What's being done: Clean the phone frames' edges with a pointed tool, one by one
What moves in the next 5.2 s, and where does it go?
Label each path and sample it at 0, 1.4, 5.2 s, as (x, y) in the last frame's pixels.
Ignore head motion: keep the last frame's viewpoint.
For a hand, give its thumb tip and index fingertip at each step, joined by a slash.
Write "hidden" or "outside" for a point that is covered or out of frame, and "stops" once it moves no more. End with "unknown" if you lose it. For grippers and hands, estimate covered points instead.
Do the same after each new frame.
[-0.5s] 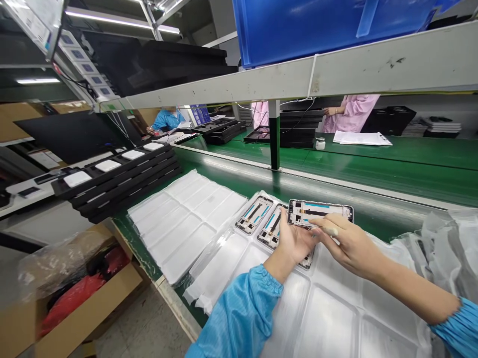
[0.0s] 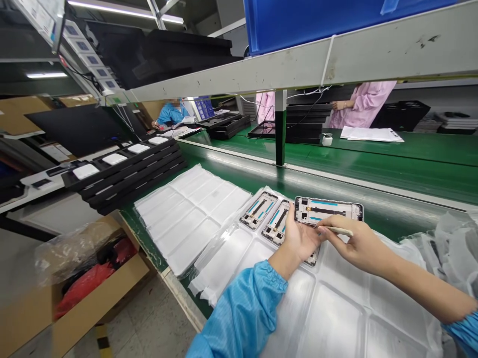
phone frame with blue strips: (311, 255) (311, 255) (312, 237)
cream-handled pointed tool: (337, 230) (334, 242) (319, 209)
left hand: (293, 201)/(322, 205) (292, 202)/(320, 202) (279, 197)/(273, 208)
right hand: (322, 229)/(315, 232) (327, 238)/(312, 237) (312, 211)/(312, 210)

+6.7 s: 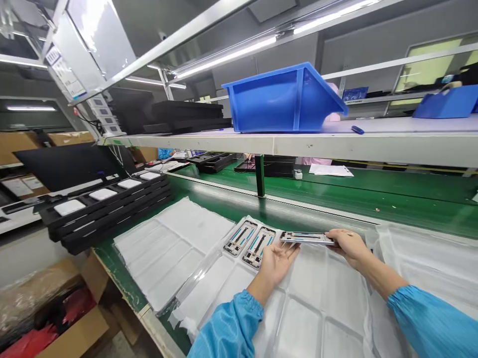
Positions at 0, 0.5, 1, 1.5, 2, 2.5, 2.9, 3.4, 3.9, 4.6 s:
phone frame with blue strips: (308, 238) (307, 242) (312, 244) (312, 245) (314, 248) (308, 243) (306, 245) (294, 248) stops
cream-handled pointed tool: (318, 237) (313, 255) (307, 274) (309, 285) (305, 282) (307, 272) (308, 266) (310, 259) stops
left hand: (283, 251)/(286, 237) (284, 236)/(288, 235) (289, 236)/(296, 244) (286, 236)/(305, 249) (289, 235)/(307, 249) (286, 235)/(299, 247) (288, 236)/(294, 246) stops
right hand: (322, 233)/(329, 233) (318, 235)/(323, 237) (294, 265)/(294, 272) (298, 273)/(301, 284) (305, 275)/(299, 282) (308, 268)/(305, 273) (305, 266)/(305, 270) (306, 256)/(304, 261) (309, 253)/(304, 257) (305, 250)/(304, 262)

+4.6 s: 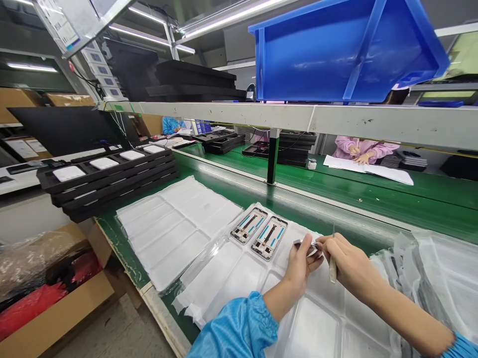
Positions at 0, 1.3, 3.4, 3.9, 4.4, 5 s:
phone frame with blue strips: (313, 248) (311, 248) (319, 246) (320, 246) (331, 248) (317, 250)
cream-handled pointed tool: (332, 260) (342, 249) hidden hidden (383, 260) (341, 249)
left hand: (309, 234)/(311, 242) (307, 233)/(308, 243) (297, 230)/(304, 235) (298, 230)/(304, 234) (299, 230)/(311, 240) (310, 234)/(310, 243)
right hand: (330, 249)/(327, 262) (315, 245)/(338, 249) unknown

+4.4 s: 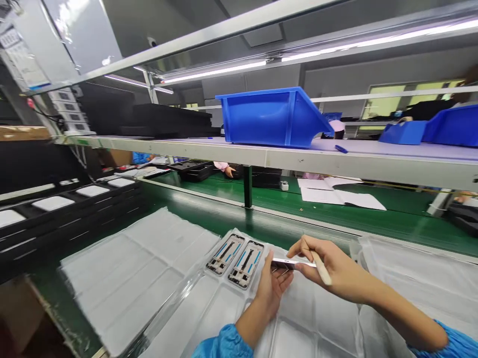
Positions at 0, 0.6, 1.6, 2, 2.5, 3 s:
phone frame with blue strips: (294, 263) (285, 268) (286, 268) (287, 264) (290, 261) (291, 262)
cream-handled pointed tool: (318, 264) (302, 263) (303, 267) (301, 270) (299, 267) (297, 273)
left hand: (271, 251)/(282, 260) (278, 254)/(282, 262) (272, 254)/(280, 255) (262, 251)/(285, 252) stops
right hand: (296, 272)/(314, 265) (283, 267)/(301, 267) (286, 278)/(303, 271) (288, 276)/(299, 273) (284, 265)/(283, 277) (282, 274)/(283, 283)

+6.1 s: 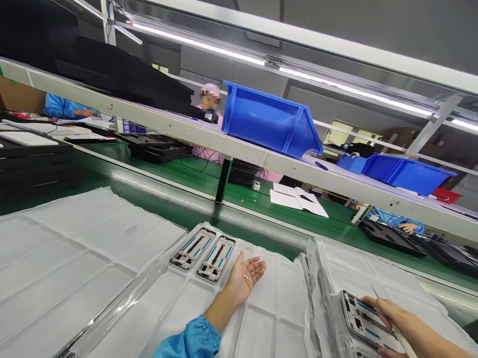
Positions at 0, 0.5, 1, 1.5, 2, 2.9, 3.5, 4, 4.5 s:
phone frame with blue strips: (217, 258) (217, 258) (217, 258) (217, 258) (217, 263) (219, 255) (266, 256) (266, 254) (269, 252)
cream-handled pointed tool: (396, 330) (403, 339) (326, 279) (229, 239) (221, 245) (240, 225) hidden hidden (272, 289)
left hand: (245, 250)/(258, 256) (246, 251)/(258, 255) (248, 254)/(256, 258) (251, 261)/(257, 260) (251, 257)/(255, 255) (251, 258)/(256, 259) (260, 261)/(257, 252) (249, 246)/(257, 250) (252, 250)/(263, 255)
right hand: (381, 343)/(358, 299) (383, 348)/(359, 308) (293, 271)/(299, 274) (230, 241)/(228, 238) (225, 243)/(222, 241) (226, 229)/(239, 226) (278, 252)/(290, 249) (277, 250)/(286, 249) (266, 277)/(267, 284)

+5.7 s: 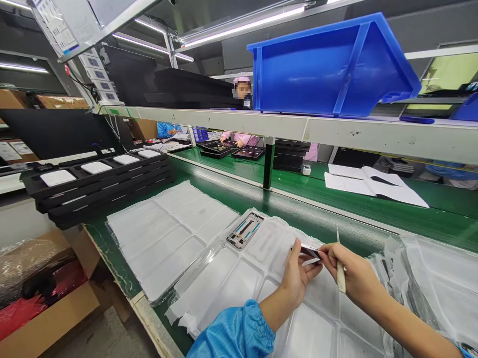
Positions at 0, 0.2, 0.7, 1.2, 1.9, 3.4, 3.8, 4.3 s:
phone frame with blue strips: (311, 255) (310, 254) (311, 254) (312, 254) (313, 254) (312, 251) (321, 252) (321, 253)
cream-handled pointed tool: (340, 268) (339, 269) (337, 271) (338, 273) (346, 260) (328, 265) stops
left hand: (299, 238)/(309, 247) (302, 239)/(309, 249) (304, 242)/(307, 251) (302, 241)/(310, 249) (300, 241)/(307, 247) (285, 238)/(310, 243) stops
right hand: (323, 255)/(334, 268) (323, 255)/(333, 269) (326, 258)/(333, 272) (325, 257)/(328, 270) (318, 252)/(341, 262) (321, 261)/(318, 260) (316, 257)/(313, 268) (315, 261)/(312, 270)

